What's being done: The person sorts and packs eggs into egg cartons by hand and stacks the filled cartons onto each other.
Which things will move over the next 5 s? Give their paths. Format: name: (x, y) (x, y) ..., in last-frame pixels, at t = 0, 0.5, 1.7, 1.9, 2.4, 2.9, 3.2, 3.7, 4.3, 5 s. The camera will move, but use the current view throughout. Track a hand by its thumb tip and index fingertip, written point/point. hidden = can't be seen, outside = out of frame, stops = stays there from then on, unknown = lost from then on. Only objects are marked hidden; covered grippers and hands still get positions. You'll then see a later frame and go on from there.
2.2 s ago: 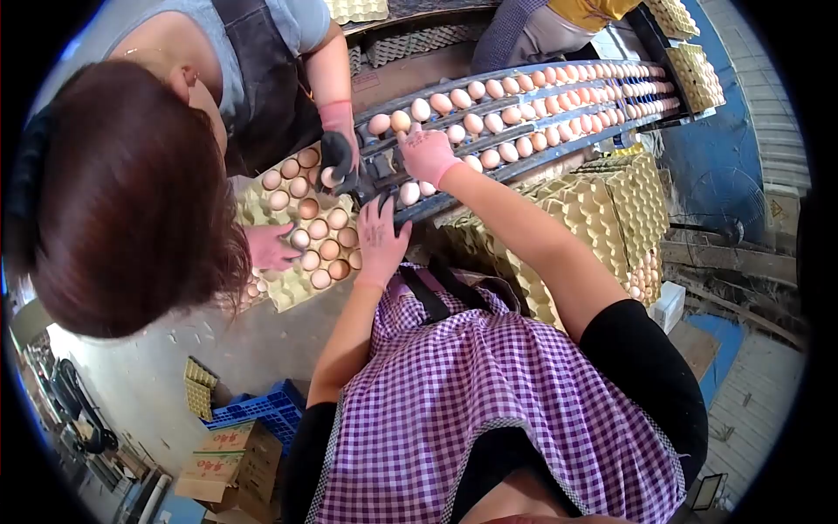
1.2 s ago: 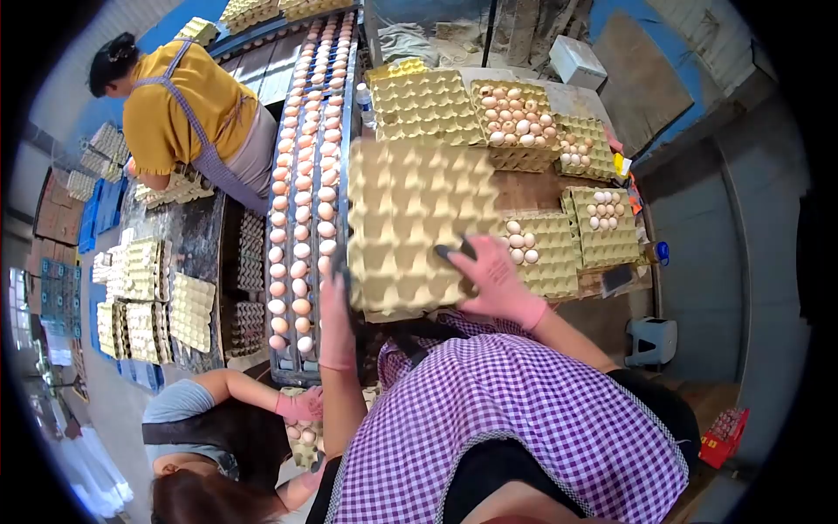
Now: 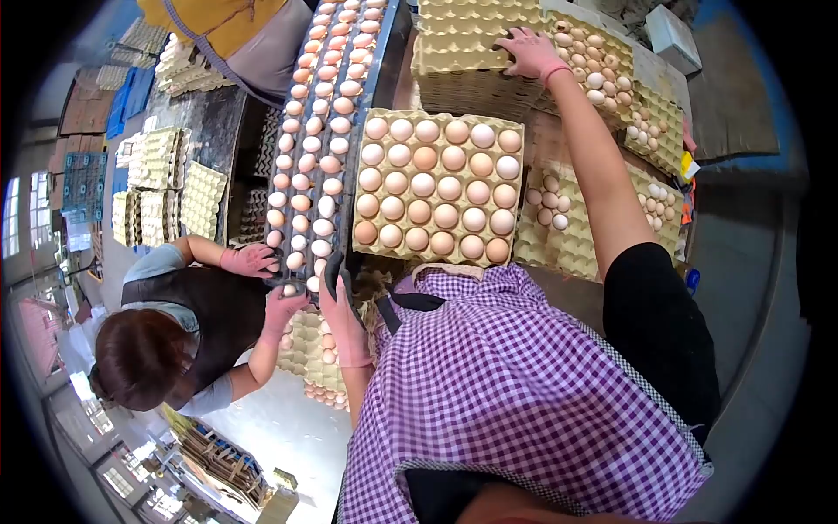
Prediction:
pale egg: (376, 128) (376, 128) (371, 119) (334, 169) (352, 191) (373, 217) (450, 222) (553, 232) (547, 211) hidden
pale egg: (423, 185) (423, 185) (423, 185) (423, 185) (406, 186) (386, 189) (463, 140) (545, 210) (531, 205) hidden
handful of pale eggs: hidden hidden (477, 133) (490, 139) (518, 152) (479, 131) (523, 113) (567, 271) (552, 232) (571, 211)
left hand: (340, 273)/(338, 259) (335, 260)/(334, 245) (373, 122)/(370, 103) (318, 167)/(334, 151) (420, 194)/(422, 174) (375, 198)/(390, 167) (468, 173)/(474, 151) (541, 236)/(538, 210) (545, 227)/(536, 207) (573, 224)/(571, 203)
right hand: (508, 73)/(496, 40) (499, 75)/(491, 43) (481, 105)/(473, 103) (458, 164)/(463, 146) (518, 138)/(503, 124) (488, 138)/(485, 116) (522, 134)/(520, 115) (575, 262)/(572, 254) (561, 236)/(570, 225) (581, 210)/(586, 200)

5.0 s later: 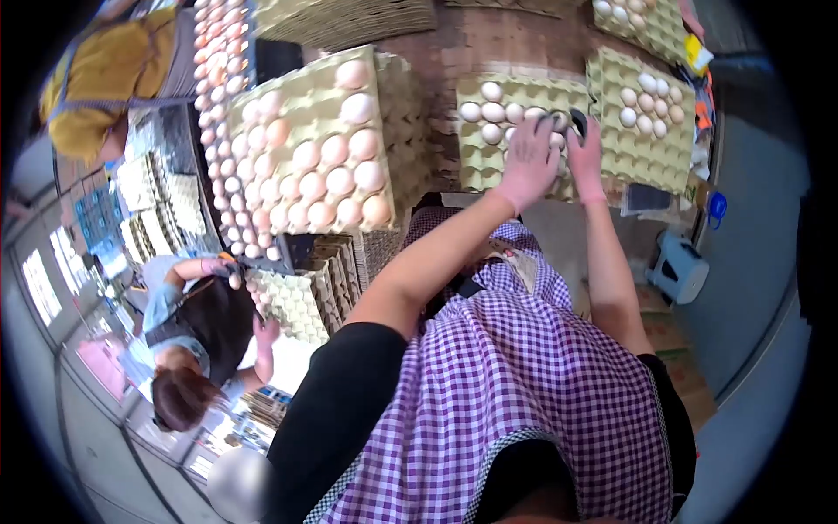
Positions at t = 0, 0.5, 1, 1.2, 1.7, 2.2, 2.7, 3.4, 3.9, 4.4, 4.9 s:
handful of light brown eggs: hidden hidden hidden hidden (312, 208) (319, 247) (385, 274) (555, 255) (537, 109) (527, 104) (512, 112)
pale egg: (251, 111) (251, 111) (251, 111) (251, 111) (251, 111) (247, 126) (226, 147) (253, 118) (515, 103) (479, 94) hidden
left hand: (554, 152)/(548, 122) (275, 236)/(258, 219) (238, 221)/(227, 206) (238, 222)/(228, 205) (296, 208)/(290, 197) (273, 141)/(266, 121) (227, 144)/(235, 123) (257, 123)/(254, 91) (499, 116)/(490, 95) (470, 82)/(457, 67) (457, 102)/(439, 79)
right hand: (569, 128)/(575, 114) (300, 180)/(284, 154) (286, 192)/(287, 167) (312, 200)/(311, 175) (325, 232)/(316, 213) (325, 256)/(335, 218) (387, 273)/(402, 228) (578, 252)/(569, 215) (534, 121)/(555, 103) (534, 107)/(545, 87) (532, 107)/(535, 85)

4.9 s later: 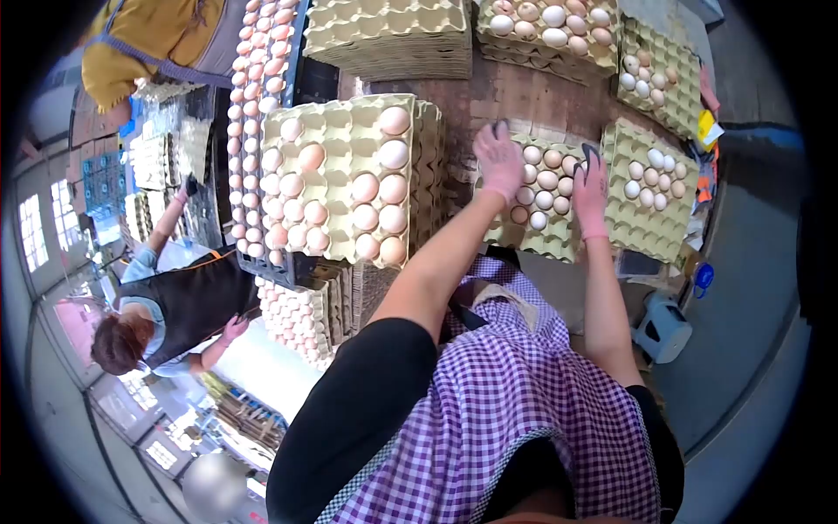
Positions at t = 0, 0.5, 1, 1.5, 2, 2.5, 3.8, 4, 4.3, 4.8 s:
handful of brown and pale eggs: (393, 122) (420, 107) (424, 170) (471, 176) (380, 198) (306, 152) (318, 141) (324, 138) (330, 144) (459, 218)
handful of pale and brown eggs: hidden hidden hidden hidden (300, 209) (260, 247) (279, 197) (279, 222) (285, 210) (310, 230)
left hand: (517, 150)/(505, 127) (312, 291)/(297, 265) (267, 262)/(264, 245) (268, 260)/(260, 245) (292, 222)/(273, 210) (244, 262)/(244, 248) (262, 206)/(268, 194) (282, 234)/(268, 214) (283, 228)/(282, 205) (289, 252)/(300, 217)
right hand: (579, 166)/(584, 148) (383, 127)/(381, 102) (371, 200)/(378, 175) (417, 188)/(399, 160) (309, 219)/(310, 198) (280, 195)/(266, 180) (295, 170)/(288, 153) (308, 165)/(297, 147) (313, 160)/(314, 136) (460, 221)/(451, 193)

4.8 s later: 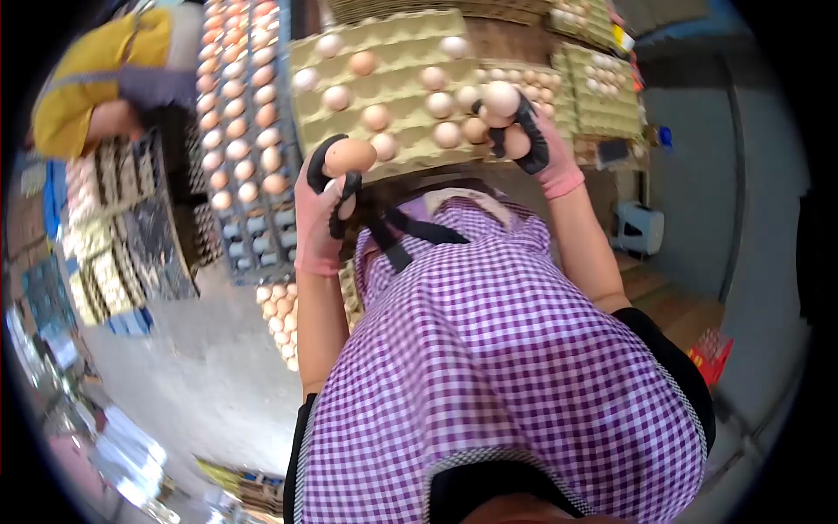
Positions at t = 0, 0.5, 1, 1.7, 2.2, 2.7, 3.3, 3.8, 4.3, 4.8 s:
handful of brown and pale eggs: (504, 115) (559, 147) (548, 140) (562, 128) hidden hidden hidden hidden hidden hidden
handful of pale and brown eggs: (348, 166) (514, 146) (503, 135) (502, 136) (502, 136) (502, 136) hidden hidden hidden hidden
pair of pale eggs: (469, 100) (469, 100) (469, 100) (469, 100) (489, 83) (488, 47) (364, 82) (250, 171) (265, 155) (265, 155)
pair of pale eggs: (448, 134) (448, 134) (448, 134) (448, 134) (443, 140) (430, 101) (313, 226) (279, 221) stops
brown egg: (363, 63) (363, 63) (363, 63) (363, 63) (363, 63) (363, 63) (363, 63) (370, 50) (378, 37) (386, 24)
left hand: (358, 171)/(347, 142) (535, 159)/(524, 139) (517, 139)/(515, 118) (537, 178)/(531, 153) (446, 162)/(451, 138) (449, 120)/(439, 95) (296, 233)/(301, 224) (289, 227)/(270, 235) (282, 175)/(256, 167) (324, 117)/(312, 101)
right hand: (524, 102)/(498, 89) (558, 152)/(566, 142) (546, 144)/(553, 131) (556, 136)/(557, 116) (486, 91)/(478, 73) (486, 31)/(471, 23) (374, 114)/(349, 89) (260, 192)/(244, 186) (311, 85)/(296, 70) (366, 13)/(349, 9)

